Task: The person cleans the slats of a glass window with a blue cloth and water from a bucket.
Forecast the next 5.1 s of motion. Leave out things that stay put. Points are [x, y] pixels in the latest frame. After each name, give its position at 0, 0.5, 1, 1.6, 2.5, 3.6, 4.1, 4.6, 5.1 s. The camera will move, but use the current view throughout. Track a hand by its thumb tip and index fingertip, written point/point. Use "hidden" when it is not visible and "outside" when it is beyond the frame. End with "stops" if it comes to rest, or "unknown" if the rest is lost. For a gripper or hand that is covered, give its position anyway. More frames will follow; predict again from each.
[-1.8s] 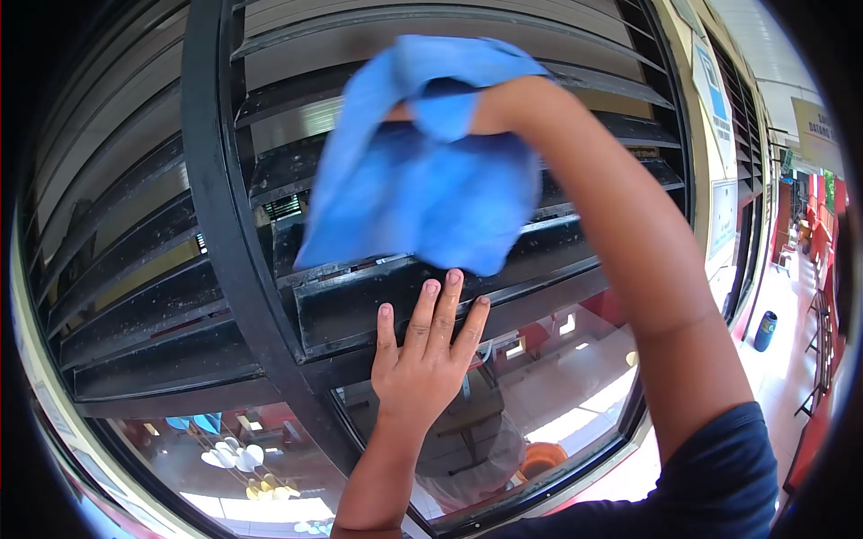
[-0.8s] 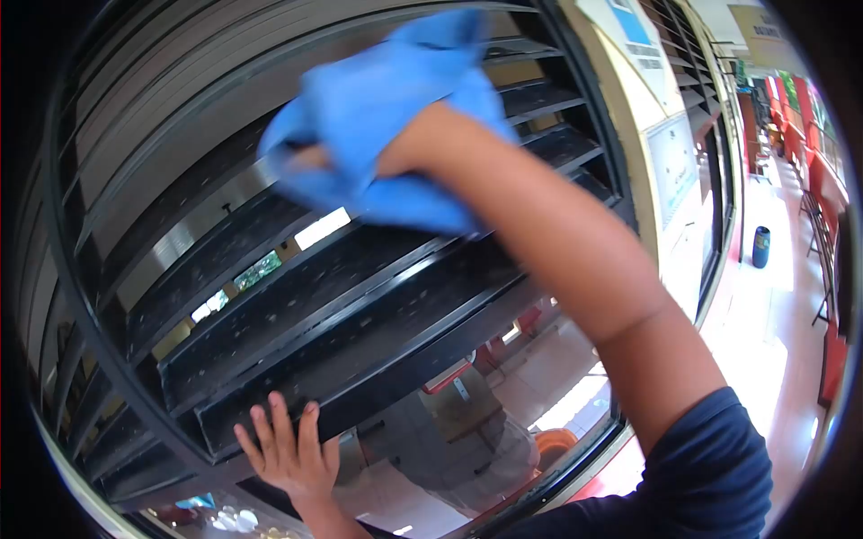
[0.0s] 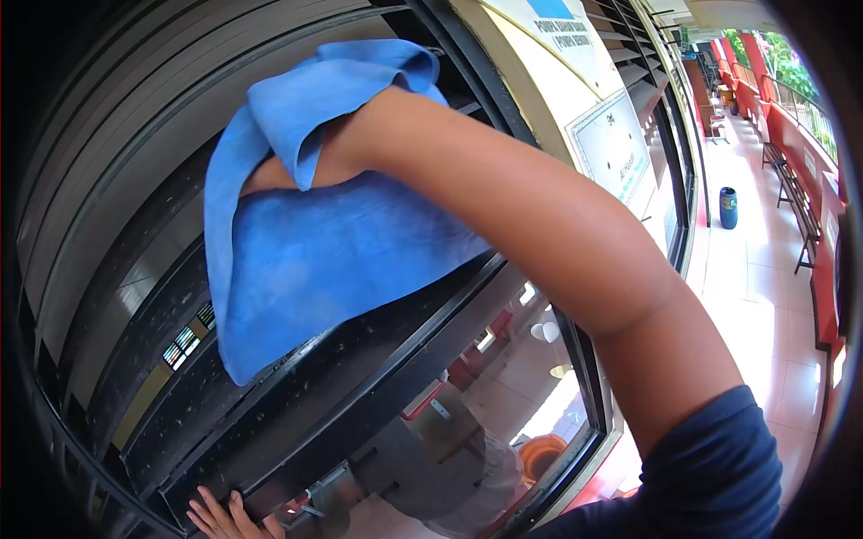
blue cloth: [324, 209] [253, 264] [376, 152] [418, 140] [612, 67] [458, 128] [368, 127] [133, 380] [101, 445]
left hand: [269, 513]/[230, 487] [260, 508]/[222, 492] [262, 509]/[222, 490] [263, 508]/[223, 489] [265, 508]/[224, 488] [265, 507]/[226, 490] [268, 507]/[242, 490] [255, 538]/[201, 498] [231, 523]/[204, 500]
right hand: [258, 177]/[296, 133] [189, 241]/[194, 206] [298, 100]/[314, 80] [327, 76]/[333, 69] [524, 50]/[527, 36] [356, 65]/[378, 57] [290, 101]/[288, 80] [80, 352]/[71, 318] [69, 441]/[56, 409]

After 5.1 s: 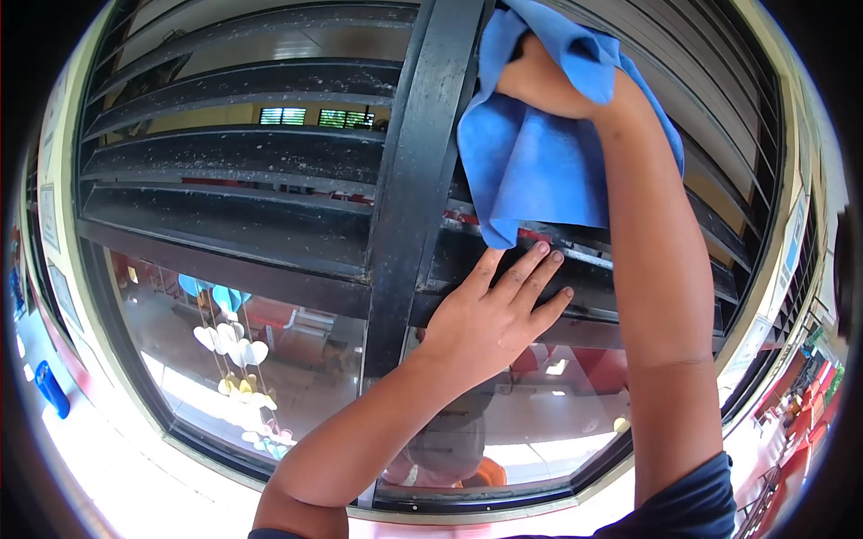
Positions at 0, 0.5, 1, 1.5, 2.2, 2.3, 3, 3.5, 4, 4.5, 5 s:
blue cloth: [546, 135] [557, 141] [543, 126] [555, 147] [537, 135] [528, 128] [547, 158] [520, 142] [529, 244] [490, 95] [502, 42]
left hand: [529, 328]/[562, 291] [531, 327]/[565, 291] [530, 333]/[566, 295] [531, 337]/[568, 297] [532, 328]/[564, 294] [531, 330]/[564, 296] [531, 333]/[567, 299] [525, 336]/[562, 298] [526, 330]/[527, 274] [529, 331]/[560, 294] [531, 328]/[566, 294]
right hand: [487, 54]/[489, 23] [504, 44]/[503, 20] [493, 51]/[494, 22] [503, 56]/[513, 34] [493, 66]/[511, 33] [494, 62]/[513, 34] [488, 167]/[484, 80] [467, 98]/[487, 47] [483, 195]/[482, 130] [415, 47]/outside outside

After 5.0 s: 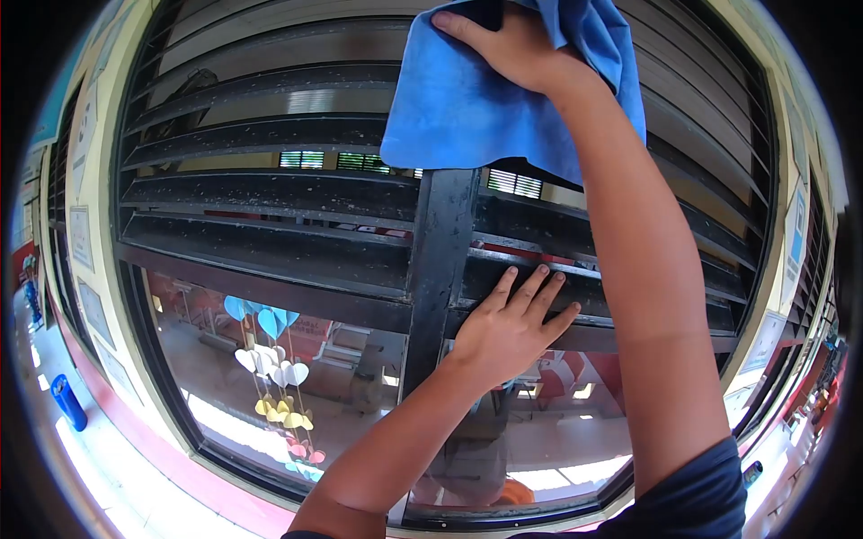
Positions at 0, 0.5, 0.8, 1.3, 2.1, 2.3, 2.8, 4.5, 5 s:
blue cloth: [506, 101] [527, 115] [515, 168] [552, 183] [686, 200] [709, 229] [749, 247] hidden [815, 292]
left hand: [546, 336]/[574, 305] [544, 340]/[573, 304] [543, 342]/[567, 309] [542, 346]/[577, 302] [566, 348]/[566, 295] [562, 347]/[573, 293] [576, 343]/[579, 289] unknown
right hand: [435, 49]/[489, 21] [455, 68]/[506, 34] [475, 143]/[484, 95] [555, 129]/[548, 98] [678, 198]/[677, 166] [716, 221]/[716, 194] [741, 248]/[740, 230] unknown

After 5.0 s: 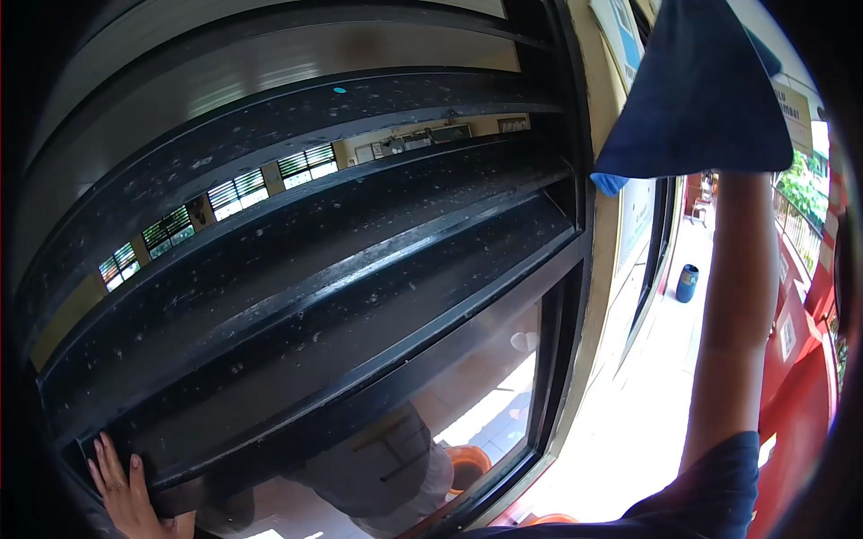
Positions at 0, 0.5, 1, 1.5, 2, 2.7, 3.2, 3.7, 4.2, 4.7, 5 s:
blue cloth: [701, 101] [589, 111] [593, 121] [613, 119] [596, 190] [581, 103] [533, 71] [526, 54] [529, 41] [530, 55] [509, 62]
left hand: [190, 500]/[129, 443] [194, 508]/[130, 445] [196, 507]/[129, 444] [198, 505]/[130, 446] [192, 500]/[128, 444] [172, 491]/[121, 448] [170, 491]/[124, 452] [174, 493]/[124, 453] [185, 498]/[123, 455] [185, 503]/[123, 456] [197, 508]/[132, 451]
right hand: [687, 65]/[691, 65] [544, 24]/[559, 9] [523, 88]/[554, 55] [589, 26]/[564, 44] [592, 101]/[574, 107] [586, 7]/[579, 19] [467, 33]/outside [445, 5]/[473, 7] outside/[468, 3] outside/[487, 29] [466, 1]/[494, 23]

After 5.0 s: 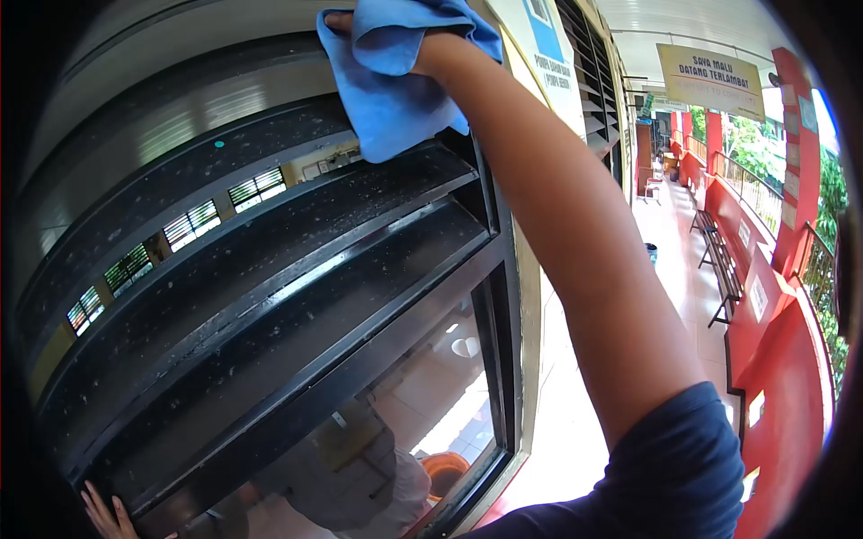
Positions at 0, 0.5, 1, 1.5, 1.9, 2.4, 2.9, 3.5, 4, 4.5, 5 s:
blue cloth: [398, 74] [607, 87] [458, 65] [392, 57] hidden hidden hidden hidden hidden [134, 149] hidden
left hand: [170, 532]/[110, 485] [160, 529]/[105, 493] [160, 530]/[106, 494] [166, 534]/[108, 492] [160, 538]/[111, 500] [170, 534]/[112, 508] [168, 533]/[113, 505] [166, 536]/[113, 502] stops
right hand: [346, 21]/[384, 36] outside [371, 37]/[398, 26] [284, 42]/[352, 59] unknown

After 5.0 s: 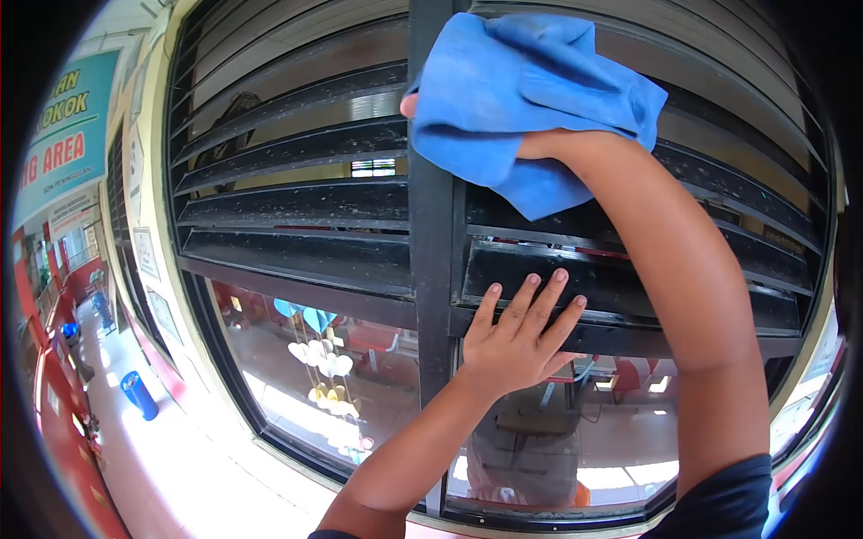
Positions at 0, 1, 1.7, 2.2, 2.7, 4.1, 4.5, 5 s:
blue cloth: [526, 101] [534, 140] [515, 69] [613, 122] [749, 166] [801, 194] [727, 385] [649, 484]
right hand: [460, 105]/[476, 59] [485, 129]/[483, 77] [415, 80]/[436, 36] [607, 145]/[607, 105] [707, 137]/[707, 119] [785, 135]/[791, 147] [700, 423]/[757, 320] [685, 519]/[659, 443]

